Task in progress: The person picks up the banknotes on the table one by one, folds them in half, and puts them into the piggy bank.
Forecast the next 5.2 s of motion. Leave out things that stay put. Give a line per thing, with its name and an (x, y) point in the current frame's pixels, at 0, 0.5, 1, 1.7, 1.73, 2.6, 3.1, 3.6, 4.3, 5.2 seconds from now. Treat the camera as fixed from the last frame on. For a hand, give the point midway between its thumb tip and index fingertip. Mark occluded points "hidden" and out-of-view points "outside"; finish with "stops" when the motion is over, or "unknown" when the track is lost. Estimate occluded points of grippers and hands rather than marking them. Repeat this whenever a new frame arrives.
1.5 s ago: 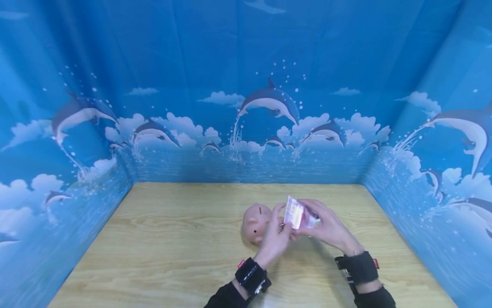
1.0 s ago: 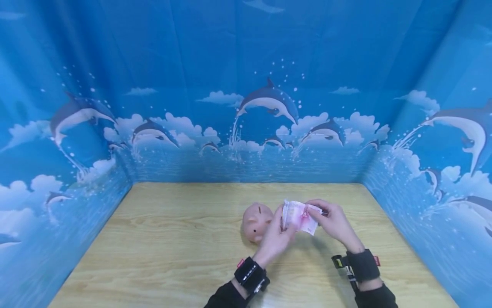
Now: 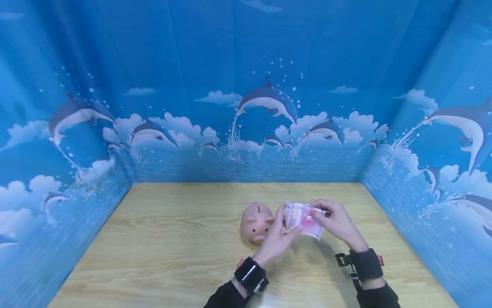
pink banknote: (304, 220) (303, 221) (303, 218) (302, 217) (302, 218) (301, 213) (298, 213) (297, 210) (298, 215) (296, 218)
left hand: (291, 214) (295, 218) (295, 215) (297, 216) (297, 216) (296, 215) (300, 217) (302, 220) (287, 210) (291, 220)
right hand: (308, 211) (304, 211) (303, 207) stops

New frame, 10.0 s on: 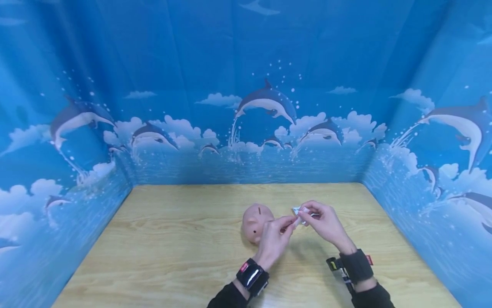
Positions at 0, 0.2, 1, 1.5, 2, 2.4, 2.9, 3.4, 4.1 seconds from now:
left hand: (296, 222) (295, 222) (298, 226) (295, 220) (295, 218) (294, 217) (292, 219) (280, 218) (268, 219)

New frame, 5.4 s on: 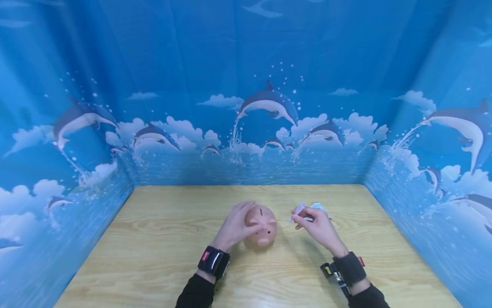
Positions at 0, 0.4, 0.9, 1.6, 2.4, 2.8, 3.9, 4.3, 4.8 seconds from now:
pink banknote: (297, 212) (296, 212) (288, 210) (274, 203) (270, 204) (266, 204) (263, 206) stops
right hand: (293, 219) (290, 216) (282, 213) (270, 207) (264, 207) (261, 207) (259, 213) stops

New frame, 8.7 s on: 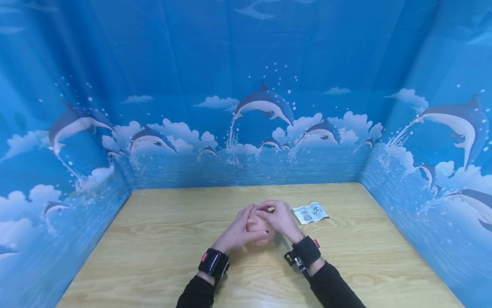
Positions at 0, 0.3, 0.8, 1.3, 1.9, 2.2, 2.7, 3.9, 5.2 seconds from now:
right hand: (255, 211) (255, 210) (255, 210) (258, 211) (265, 212) (268, 212) (280, 208) (298, 209) (314, 214)

